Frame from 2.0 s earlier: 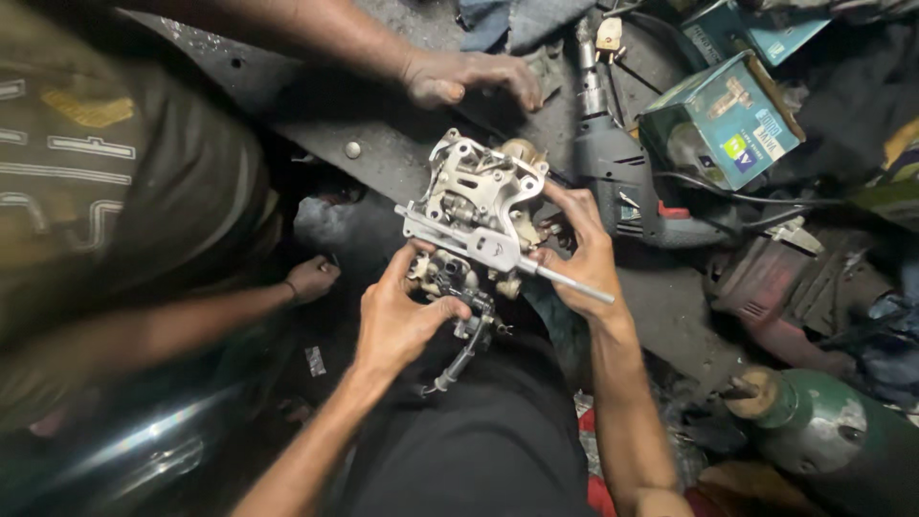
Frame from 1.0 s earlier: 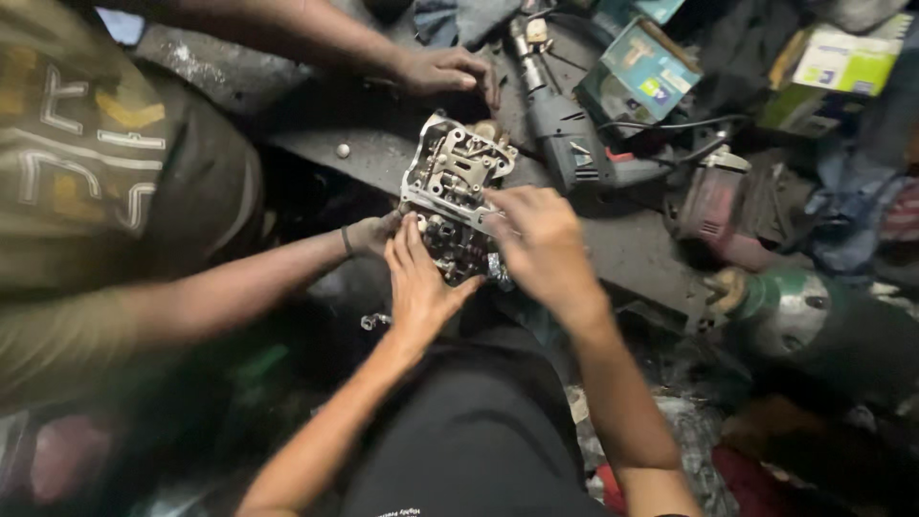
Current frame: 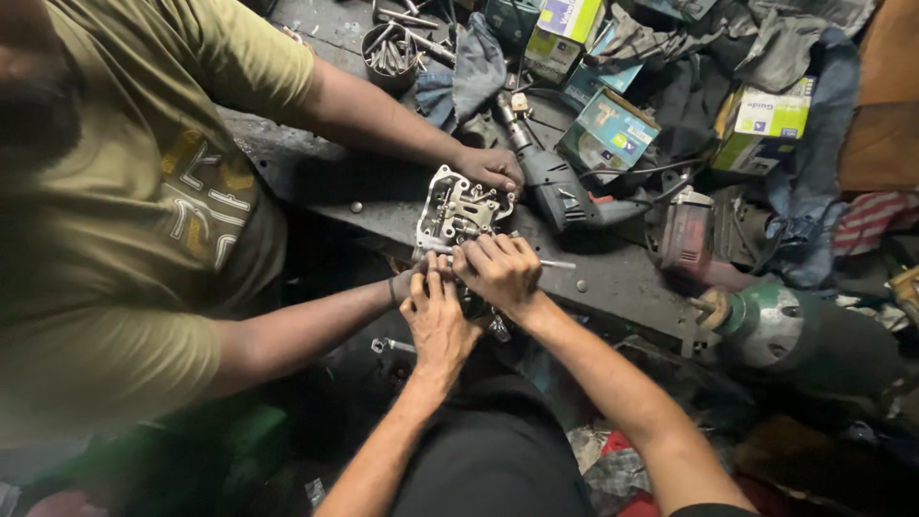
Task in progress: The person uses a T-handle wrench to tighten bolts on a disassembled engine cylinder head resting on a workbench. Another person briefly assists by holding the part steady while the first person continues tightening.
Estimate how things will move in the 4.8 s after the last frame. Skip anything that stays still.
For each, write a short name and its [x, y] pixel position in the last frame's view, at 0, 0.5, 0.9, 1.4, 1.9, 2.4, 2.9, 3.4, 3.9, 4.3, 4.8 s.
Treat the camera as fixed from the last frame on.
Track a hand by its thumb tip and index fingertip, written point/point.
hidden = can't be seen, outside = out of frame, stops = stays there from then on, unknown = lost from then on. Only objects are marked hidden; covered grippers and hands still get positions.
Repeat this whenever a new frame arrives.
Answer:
T-handle tap wrench: [495, 257] [507, 255] [504, 253] [502, 261] [485, 266] [500, 257] [498, 258] [503, 268] [506, 284] [518, 284] [604, 288]
left hand: [489, 316]/[444, 258] [488, 313]/[442, 256] [488, 317]/[443, 259] [487, 320]/[439, 259] [486, 323]/[436, 262] [491, 322]/[462, 270] [518, 309]/[497, 269] [520, 309]/[501, 265] [519, 309]/[505, 270] [528, 320]/[520, 278] [547, 351]/[549, 326]
right hand: [459, 246]/[472, 256] [489, 256]/[522, 243] [474, 263]/[519, 237] [497, 272]/[479, 267] [504, 285]/[486, 289] [508, 243]/[543, 247] [495, 277]/[495, 241] [510, 257]/[537, 267] [519, 285]/[487, 262] [504, 281]/[510, 263] [594, 276]/[603, 269]

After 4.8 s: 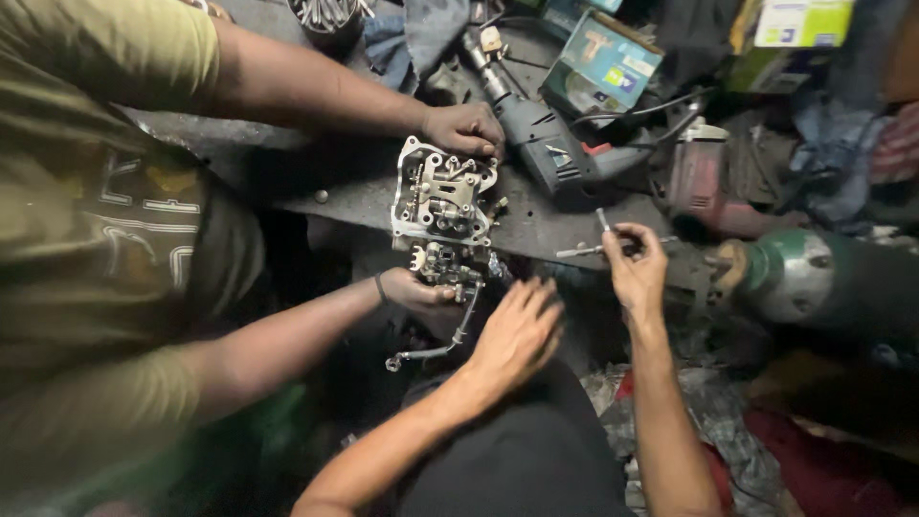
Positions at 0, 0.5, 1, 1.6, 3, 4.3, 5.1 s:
T-handle tap wrench: [617, 244] [604, 189] stops
engine cylinder head with hose: [445, 211] [445, 211] [465, 218] [467, 227] [498, 225] [478, 259] [490, 313]
left hand: [558, 333]/[558, 305] [464, 257]/[463, 244] [460, 237]/[411, 190] [482, 259]/[428, 172] [466, 257]/[436, 173] [460, 281]/[433, 242] [449, 315]/[475, 319]
right hand: [605, 236]/[615, 227] [603, 210]/[614, 194] [535, 267]/[528, 247] [513, 251]/[521, 233] [529, 261]/[539, 256] [526, 289]/[528, 288] [523, 291]/[524, 303]

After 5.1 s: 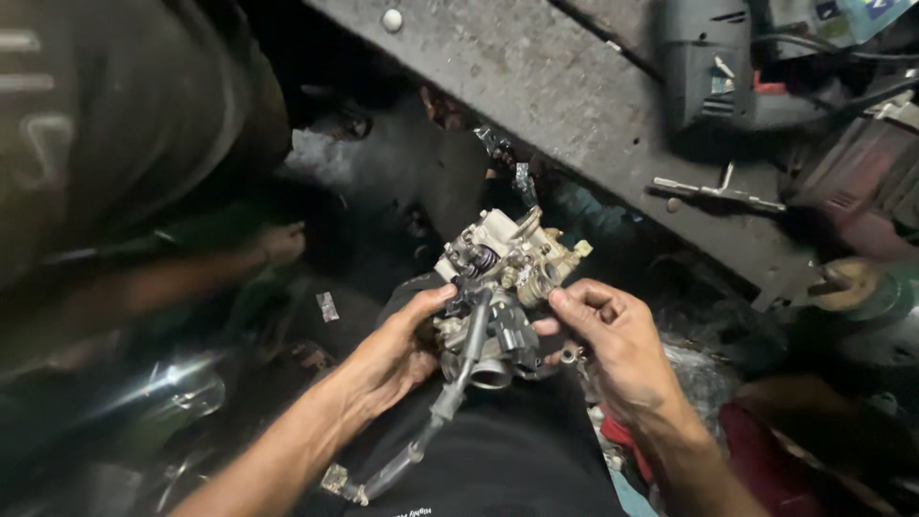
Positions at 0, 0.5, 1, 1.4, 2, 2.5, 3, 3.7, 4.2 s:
engine cylinder head with hose: [498, 287] [497, 300] [508, 329] [546, 355] [578, 370] [558, 346] [570, 377] [577, 311] [608, 301]
left hand: [448, 289]/[479, 296] [445, 294]/[478, 300] [430, 358]/[467, 326] [448, 398]/[506, 324] [456, 436]/[516, 311] [452, 385]/[515, 356] [470, 378]/[510, 386] [519, 388]/[522, 256] [531, 423]/[527, 230]
right hand: [560, 298]/[551, 312] [560, 292]/[549, 307] [527, 404]/[524, 400] [518, 474]/[525, 461] [852, 405]/[784, 303] [649, 255]/[615, 254] [673, 312]/[634, 313] [695, 314]/[694, 231] [730, 300]/[758, 204]

